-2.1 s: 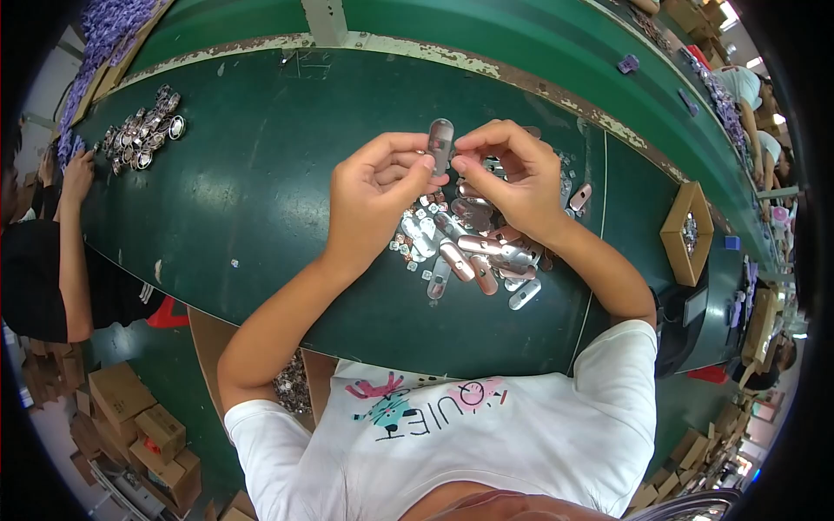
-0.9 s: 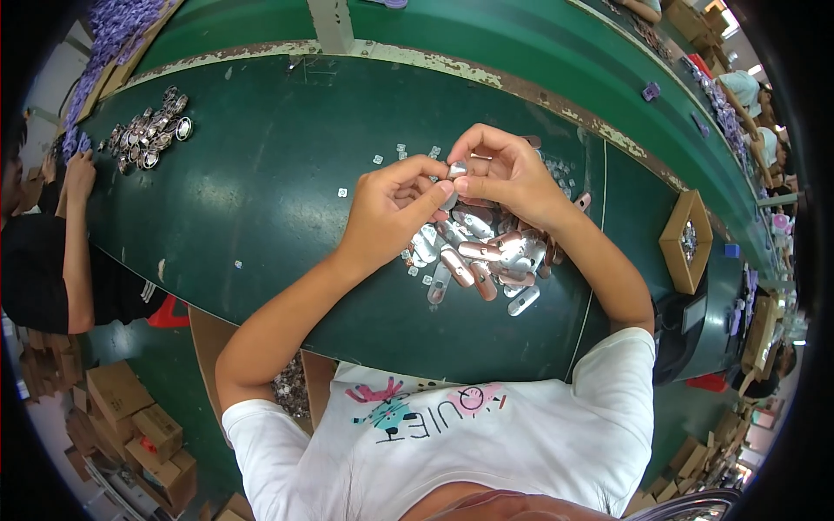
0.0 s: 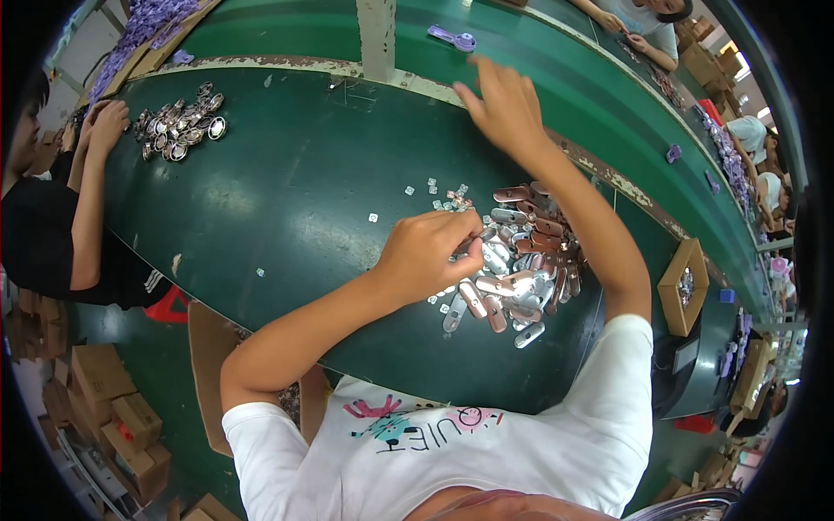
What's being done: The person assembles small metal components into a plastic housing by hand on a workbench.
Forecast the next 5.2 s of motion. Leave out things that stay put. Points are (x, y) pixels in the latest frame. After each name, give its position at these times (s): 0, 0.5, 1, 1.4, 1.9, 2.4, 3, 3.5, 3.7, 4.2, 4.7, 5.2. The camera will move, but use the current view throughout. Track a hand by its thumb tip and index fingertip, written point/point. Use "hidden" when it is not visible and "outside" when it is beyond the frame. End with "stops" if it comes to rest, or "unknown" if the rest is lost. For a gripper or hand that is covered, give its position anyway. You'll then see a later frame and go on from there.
oblong metal plate: (474, 237) (471, 212) (477, 229) (477, 225) (476, 218) (476, 225) hidden hidden hidden hidden hidden hidden
purple plastic fan housing: (453, 39) (485, 37) (533, 210) (516, 210) (513, 205) (516, 211) (507, 202) (517, 205) (546, 134) (668, 168) stops
left hand: (475, 243)/(468, 236) (470, 208)/(468, 212) (473, 219)/(478, 218) (472, 217)/(483, 218) (470, 221)/(471, 212) (474, 226)/(470, 218) (487, 247)/(476, 232) (480, 253)/(466, 224) (480, 245)/(471, 210) (479, 255)/(486, 241) (464, 256)/(462, 251) (467, 214)/(458, 211)
right hand: (461, 91)/(475, 63) (503, 38)/(499, 37) (507, 206)/(492, 170) (495, 204)/(483, 170) (493, 204)/(487, 183) (495, 203)/(489, 185) (520, 187)/(516, 171) (510, 193)/(510, 163) (558, 129)/(556, 124) (504, 189)/(501, 182) (479, 220)/(478, 210) (504, 189)/(496, 181)

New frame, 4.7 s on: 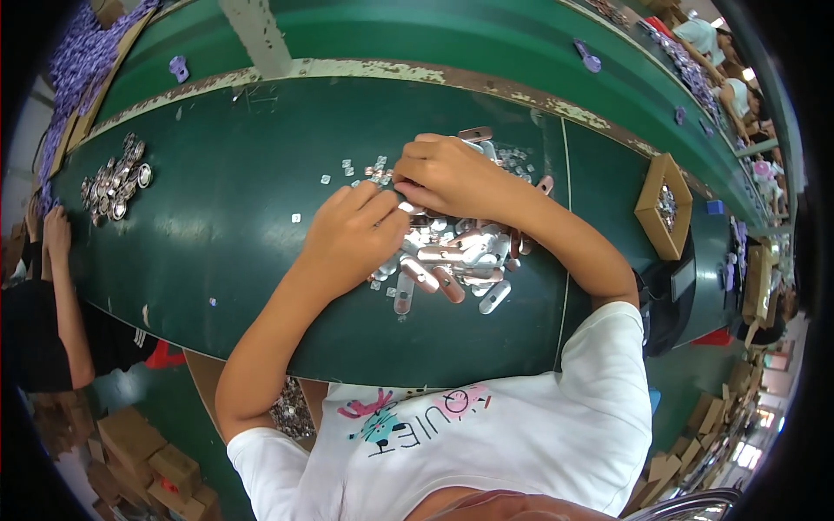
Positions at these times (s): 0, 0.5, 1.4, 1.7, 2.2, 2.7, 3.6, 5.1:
oblong metal plate: hidden (395, 172) (385, 166) (387, 184) (388, 175) (391, 180) (407, 202) hidden
purple plastic fan housing: (179, 68) (179, 68) (179, 68) (179, 68) (179, 68) (179, 68) hidden (397, 169)
small square button: hidden (411, 152) (390, 169) hidden hidden hidden hidden hidden
left hand: (399, 231)/(394, 227) (384, 188)/(374, 188) (379, 176)/(380, 164) (380, 177)/(379, 161) (383, 181)/(382, 156) (391, 184)/(391, 171) (414, 211)/(418, 200) (384, 190)/(404, 181)
right hand: (407, 188)/(403, 178) (416, 150)/(406, 144) (397, 174)/(398, 163) (405, 177)/(400, 166) (399, 180)/(396, 169) (403, 187)/(401, 177) (301, 33)/(302, 13) (399, 159)/(399, 121)

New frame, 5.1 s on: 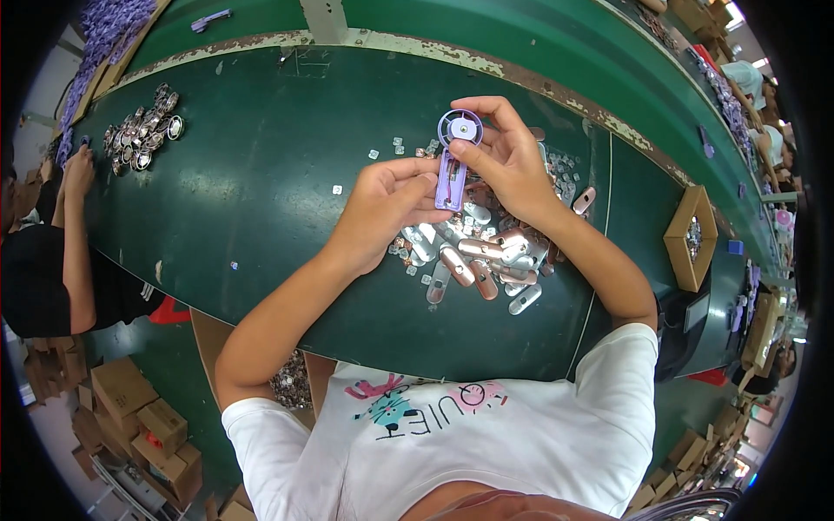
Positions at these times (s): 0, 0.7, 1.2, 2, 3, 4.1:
left hand: (432, 175)/(451, 169) (443, 178)/(447, 172) (446, 183)/(443, 181) (475, 212)/(463, 196) (472, 202)/(476, 165) (460, 216)/(461, 157)
right hand: (453, 146)/(457, 108) (457, 149)/(451, 110) (458, 158)/(456, 142) (499, 135)/(493, 98) (487, 131)/(480, 113) (473, 146)/(456, 125)

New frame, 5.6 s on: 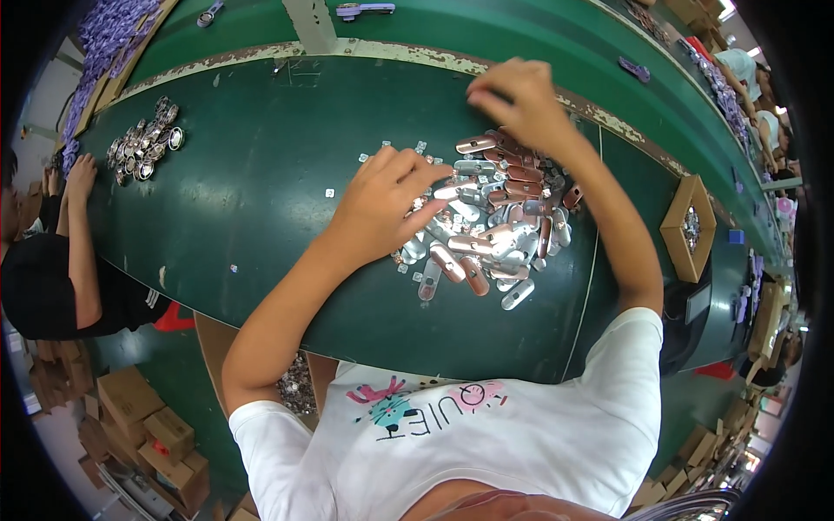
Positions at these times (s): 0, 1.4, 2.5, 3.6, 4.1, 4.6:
purple plastic fan housing: (364, 10) (364, 10) (463, 33) (417, 138) (416, 152) (507, 38)
left hand: (433, 194)/(442, 176) (425, 168)/(426, 156) (424, 169)/(427, 167) (425, 166)/(427, 161) (430, 172)/(431, 167) (421, 170)/(417, 150)
right hand: (480, 100)/(482, 89) (440, 157)/(442, 142) (460, 25)/(460, 6) (433, 138)/(421, 103) (439, 144)/(426, 121) (525, 33)/(525, 38)

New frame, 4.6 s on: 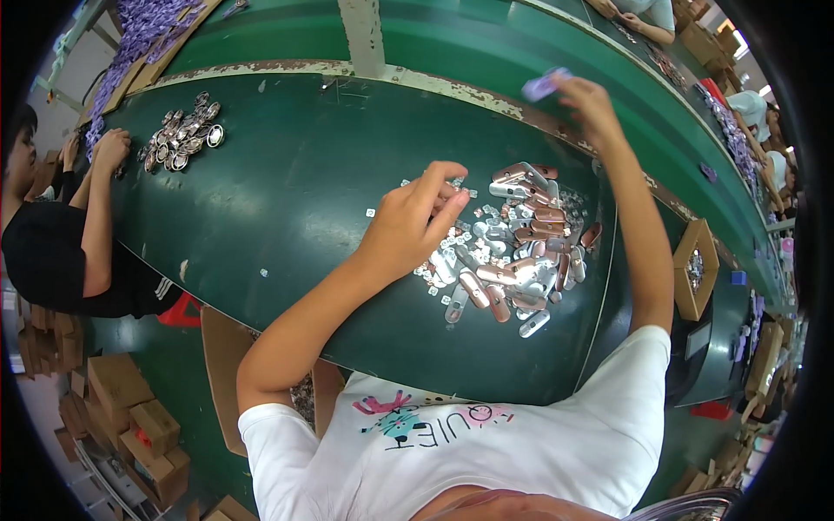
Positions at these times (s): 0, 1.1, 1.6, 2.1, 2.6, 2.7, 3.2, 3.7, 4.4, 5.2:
purple plastic fan housing: (546, 85) (651, 109) stops
oblong metal plate: hidden (476, 283) (477, 202) (447, 171) (455, 174) (457, 175) (468, 190) (468, 202) (476, 195) (482, 205)
small square button: hidden hidden (491, 188) (480, 188) (479, 186) (478, 180) (471, 189) hidden hidden hidden
left hand: (463, 202)/(460, 182) (469, 279)/(471, 265) (454, 205)/(461, 194) (443, 174)/(435, 149) (443, 179)/(437, 162) (451, 183)/(447, 163) (466, 196)/(468, 186) (463, 197)/(467, 192) (479, 205)/(473, 200) (482, 214)/(475, 208)
right hand: (562, 81)/(560, 85) (490, 172)/(488, 163) (499, 188)/(491, 178) (488, 192)/(485, 177) (484, 191)/(482, 176) (484, 187)/(482, 172) (475, 198)/(480, 190) (483, 190)/(479, 178) (583, 452)/(569, 445) (525, 442)/(518, 447)

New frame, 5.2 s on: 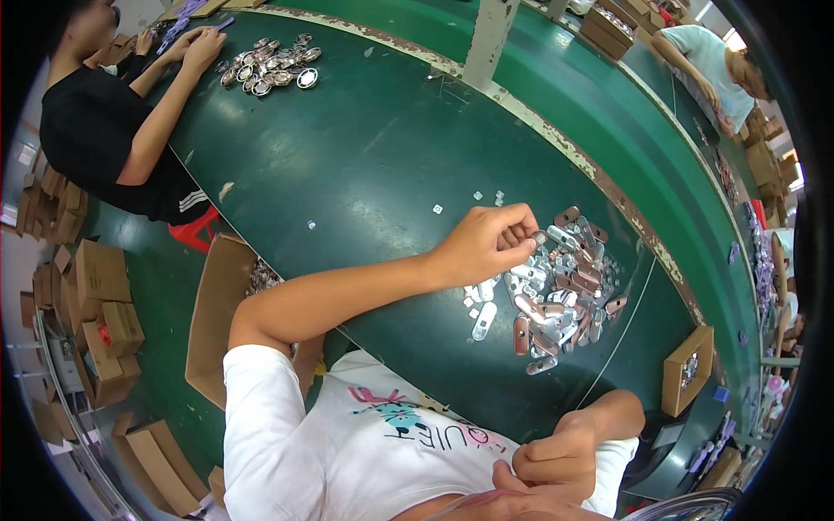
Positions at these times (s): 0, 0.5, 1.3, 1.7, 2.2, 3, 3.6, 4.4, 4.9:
purple plastic fan housing: hidden hidden hidden hidden hidden hidden hidden (437, 13) (364, 31)
left hand: (534, 248)/(530, 240) (533, 251)/(529, 243) (533, 252)/(527, 246) (535, 255)/(529, 249) (534, 260)/(532, 252) (533, 258)/(532, 250) (535, 260)/(532, 252) (519, 239)/(527, 221) (535, 250)/(537, 240)
right hand: (513, 465)/(505, 469) (508, 465)/(514, 472) (526, 487)/(527, 474) (541, 490)/(544, 480) (497, 470)/(512, 449) (533, 491)/(541, 473) (526, 379)/(519, 377) (416, 4)/outside (360, 29)/(375, 3)

